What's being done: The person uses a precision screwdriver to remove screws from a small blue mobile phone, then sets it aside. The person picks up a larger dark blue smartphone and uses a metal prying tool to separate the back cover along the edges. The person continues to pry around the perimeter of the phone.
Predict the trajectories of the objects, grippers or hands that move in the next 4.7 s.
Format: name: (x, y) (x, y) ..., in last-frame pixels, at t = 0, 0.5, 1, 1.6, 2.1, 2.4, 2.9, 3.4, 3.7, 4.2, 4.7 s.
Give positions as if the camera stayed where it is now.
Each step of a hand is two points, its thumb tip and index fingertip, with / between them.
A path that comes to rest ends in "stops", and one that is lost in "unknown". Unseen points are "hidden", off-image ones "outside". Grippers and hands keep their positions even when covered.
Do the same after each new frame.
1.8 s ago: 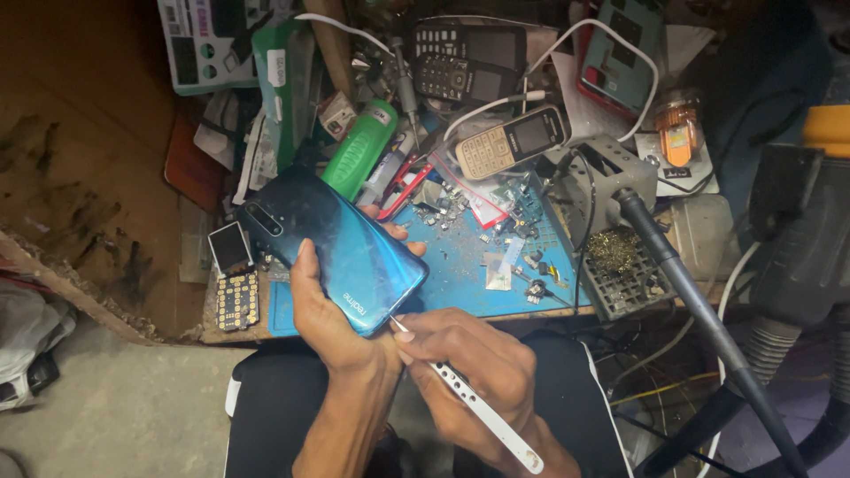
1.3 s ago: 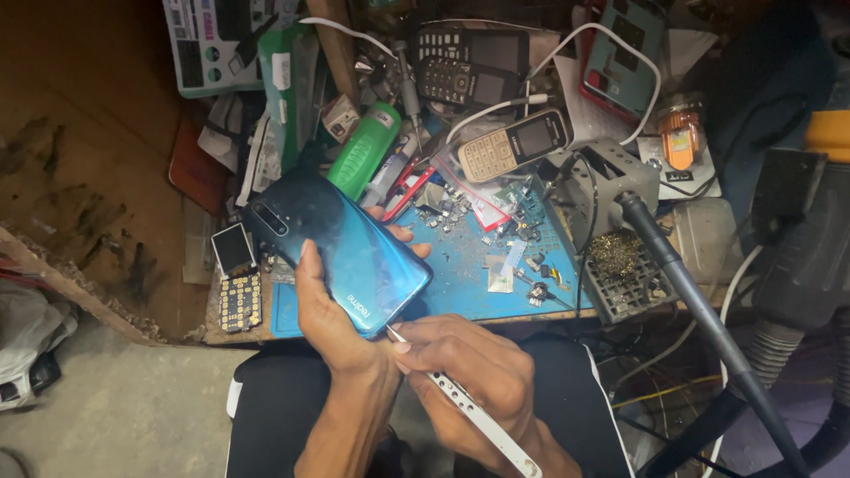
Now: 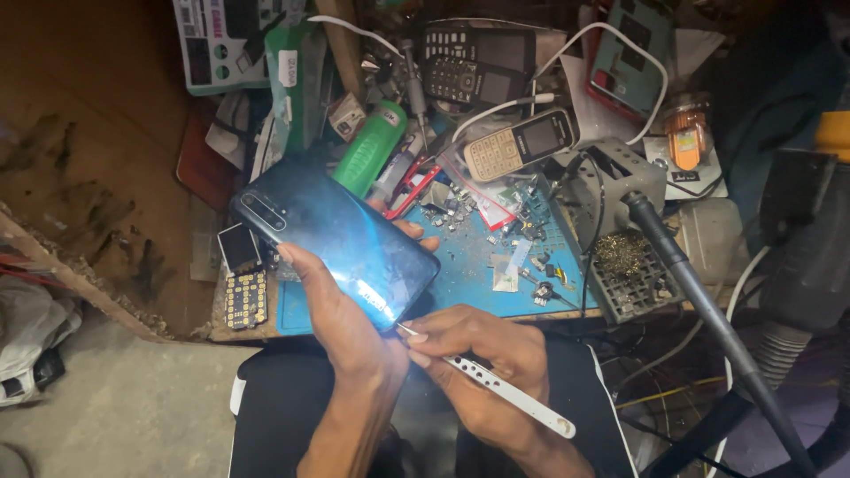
blue smartphone: (336, 244) (344, 237) (369, 228) (377, 239) (366, 237) (369, 236) (396, 229) (415, 231) stops
perforated metal prying tool: (491, 381) (508, 364) (551, 335) (550, 339) (540, 336) (541, 337) (578, 310) (584, 308) (571, 317) (560, 323) (554, 327)
left hand: (277, 249)/(369, 207) (303, 237)/(358, 194) (352, 229)/(368, 223) (364, 230)/(371, 221) (354, 235)/(356, 218) (356, 238)/(366, 222) (344, 234)/(368, 216) (371, 248)/(386, 228) (370, 248)/(388, 232) stops
right hand: (418, 357)/(420, 342) (431, 338)/(432, 329) (478, 311)/(483, 302) (470, 329)/(475, 322) (465, 318)/(471, 312) (468, 308)/(476, 303) (545, 287)/(531, 258) (541, 268)/(542, 265) (526, 271)/(533, 263) (514, 276)/(523, 269) (511, 278)/(519, 271)

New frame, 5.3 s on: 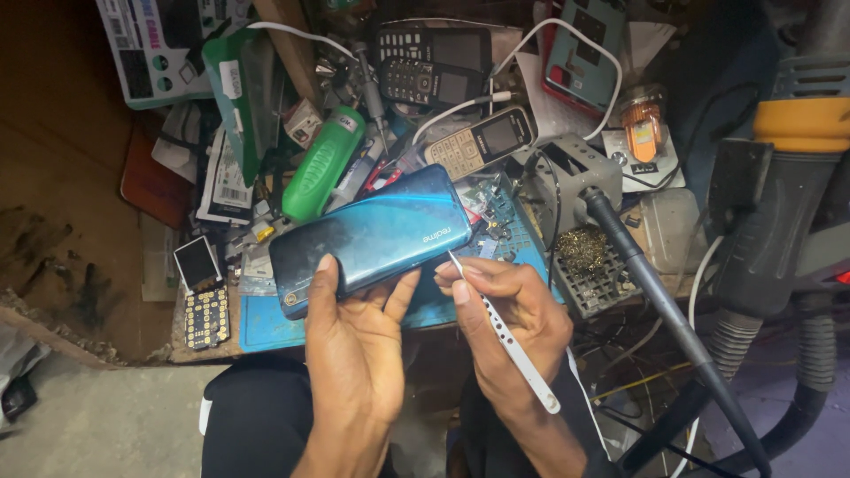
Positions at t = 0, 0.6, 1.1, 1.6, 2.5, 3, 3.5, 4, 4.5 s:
blue smartphone: (369, 240) (383, 237) (378, 238) (376, 239) (378, 241) (387, 239) (398, 237) (418, 241) (402, 254)
perforated metal prying tool: (505, 333) (535, 317) (521, 337) (514, 338) (464, 362) (461, 370) (460, 375) (539, 338) (508, 331)
left hand: (323, 263)/(348, 245) (330, 262)/(358, 243) (323, 261)/(350, 243) (320, 258)/(345, 242) (327, 266)/(357, 252) (334, 269)/(374, 251) (343, 270)/(389, 257) (269, 249)/(380, 217) (313, 260)/(356, 224)
right hand: (460, 289)/(468, 282) (495, 279)/(495, 277) (467, 292)/(477, 283) (463, 290)/(475, 284) (421, 307)/(436, 298) (414, 313)/(431, 308) (412, 319)/(427, 309) (483, 295)/(495, 284) (448, 294)/(458, 293)

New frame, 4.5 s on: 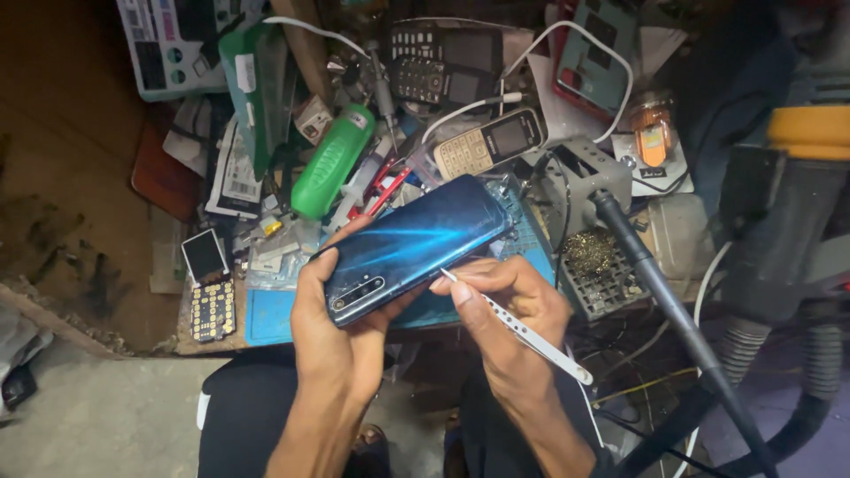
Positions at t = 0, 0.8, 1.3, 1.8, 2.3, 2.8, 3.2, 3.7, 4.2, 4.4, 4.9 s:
perforated metal prying tool: (517, 327) (490, 332) (470, 345) (459, 352) (453, 355) (463, 359) (472, 363) (466, 363) (449, 371) (444, 374) (433, 379)
left hand: (325, 253)/(368, 219) (320, 257)/(358, 222) (314, 258)/(353, 223) (312, 261)/(350, 222) (311, 266)/(351, 227) (313, 263)/(353, 226) (310, 260)/(352, 222) stops
right hand: (458, 289)/(468, 289) (435, 297)/(447, 296) (413, 308)/(425, 310) (402, 317)/(415, 316) (399, 319)/(410, 318) (407, 322)/(418, 320) (416, 324)/(427, 317) (412, 330)/(420, 324) (395, 337)/(402, 331) (387, 340)/(398, 335) (377, 347)/(385, 342)

